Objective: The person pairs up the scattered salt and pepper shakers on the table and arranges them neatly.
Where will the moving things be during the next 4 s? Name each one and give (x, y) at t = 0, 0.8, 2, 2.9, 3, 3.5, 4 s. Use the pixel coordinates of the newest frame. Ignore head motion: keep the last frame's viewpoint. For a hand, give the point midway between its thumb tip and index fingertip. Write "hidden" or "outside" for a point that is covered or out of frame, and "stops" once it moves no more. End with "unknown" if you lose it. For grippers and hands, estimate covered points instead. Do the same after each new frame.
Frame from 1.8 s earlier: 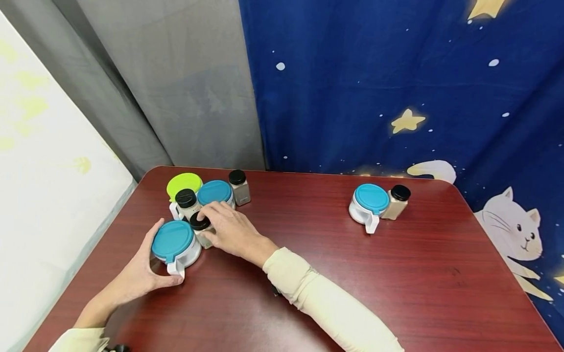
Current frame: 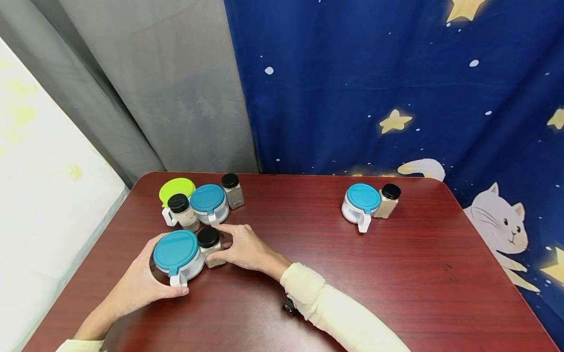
blue-lidded seasoning pot: (179, 255) (190, 258) (212, 259) (245, 257) (248, 255) (265, 256) (278, 260)
black-capped glass shaker: (211, 245) (222, 247) (247, 249) (279, 248) (282, 247) (298, 249) (311, 252)
left hand: (176, 259) (186, 263) (210, 263) (242, 263) (246, 261) (263, 261) (274, 266)
right hand: (203, 242) (211, 248) (237, 248) (269, 248) (273, 247) (290, 248) (303, 252)

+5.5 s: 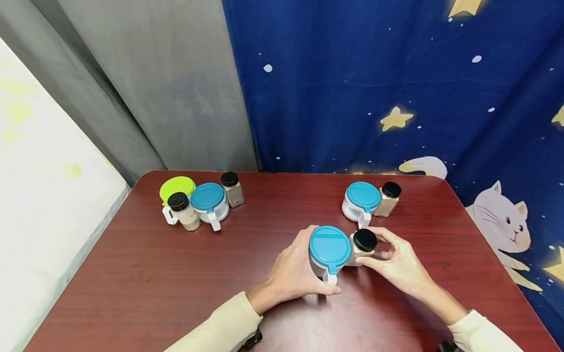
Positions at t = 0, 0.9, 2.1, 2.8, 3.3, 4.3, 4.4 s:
blue-lidded seasoning pot: (329, 250) (362, 248) (379, 246) stops
black-capped glass shaker: (362, 247) (395, 245) (410, 244) stops
left hand: (325, 257) (359, 254) (373, 251) (373, 251) (368, 253) (332, 247) (323, 246)
right hand: (354, 247) (387, 244) (401, 244) (403, 244) (413, 237) (407, 223) (401, 222)

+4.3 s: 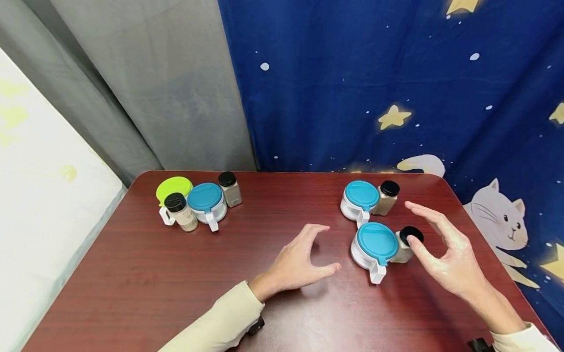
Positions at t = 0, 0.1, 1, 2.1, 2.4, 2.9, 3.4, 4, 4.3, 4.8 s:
left hand: (330, 246) (321, 246) (271, 248) (235, 221) (223, 207) (208, 200) (205, 201) (205, 206) (204, 207) (210, 213)
right hand: (405, 223) (399, 221) (357, 224) (303, 246) (295, 243) (270, 227) (253, 204) (232, 191) (226, 189) (232, 191)

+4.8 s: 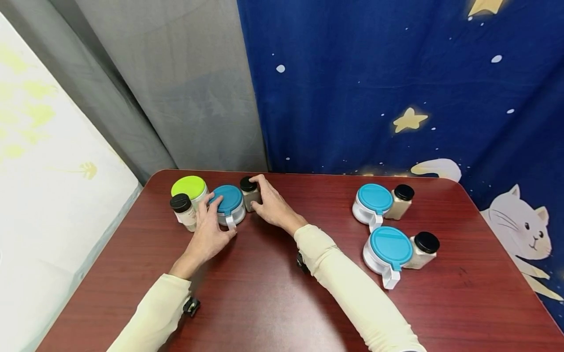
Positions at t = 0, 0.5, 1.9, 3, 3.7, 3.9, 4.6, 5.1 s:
blue-lidded seasoning pot: (228, 204) (228, 204) (229, 207) (243, 211) (260, 208) (265, 207) (278, 204) (289, 200)
black-capped glass shaker: (250, 194) (250, 194) (254, 198) (271, 204) (287, 203) (292, 203) (305, 199) (315, 197)
left hand: (222, 212) (220, 210) (223, 211) (237, 215) (254, 212) (259, 211) (272, 207) (283, 203)
right hand: (245, 191) (245, 191) (248, 194) (265, 200) (280, 200) (285, 199) (300, 194) (311, 192)

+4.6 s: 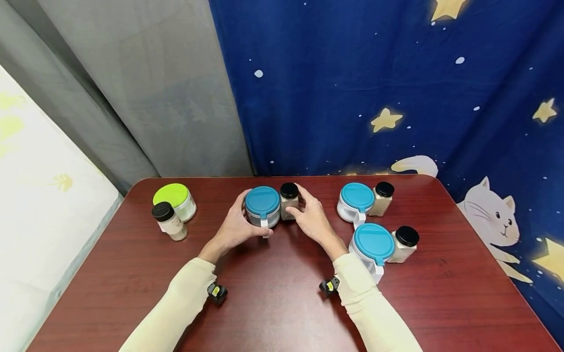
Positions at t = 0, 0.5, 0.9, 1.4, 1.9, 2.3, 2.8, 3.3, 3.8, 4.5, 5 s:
blue-lidded seasoning pot: (263, 206) (274, 202) (282, 201) (290, 202) (294, 201) stops
black-capped glass shaker: (289, 200) (299, 198) (308, 197) (315, 198) stops
left hand: (257, 210) (268, 206) (277, 205) (285, 206) (288, 205) (289, 204) (281, 199) (275, 201) (262, 204) (234, 204) (217, 210)
right hand: (284, 195) (295, 193) (303, 192) (313, 194) (316, 192) (319, 192) (323, 178) (320, 185) (306, 181) (271, 187) (239, 208)

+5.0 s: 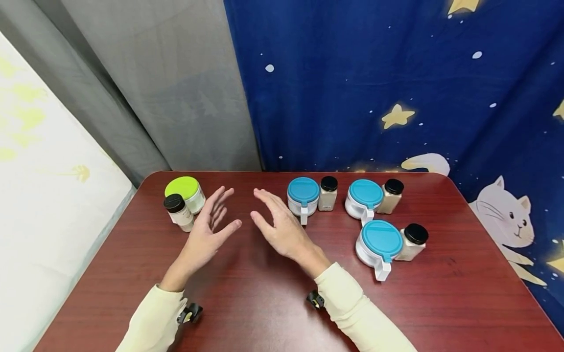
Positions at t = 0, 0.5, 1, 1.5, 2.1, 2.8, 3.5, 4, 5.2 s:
green-lidded seasoning pot: (185, 195) (185, 195) (185, 195) (185, 195) (187, 194) (189, 200) (189, 203) (188, 203) (189, 208)
black-capped glass shaker: (180, 212) (180, 212) (180, 212) (180, 212) (180, 212) (186, 217) (190, 220) (191, 219) (212, 202)
left hand: (226, 204) (187, 200) (149, 180) (162, 182) (168, 188) (172, 196) (170, 194) (177, 214) (181, 211)
right hand: (248, 202) (229, 231) (220, 252) (226, 257) (233, 254) (219, 234) (197, 216) (182, 221) (209, 199)

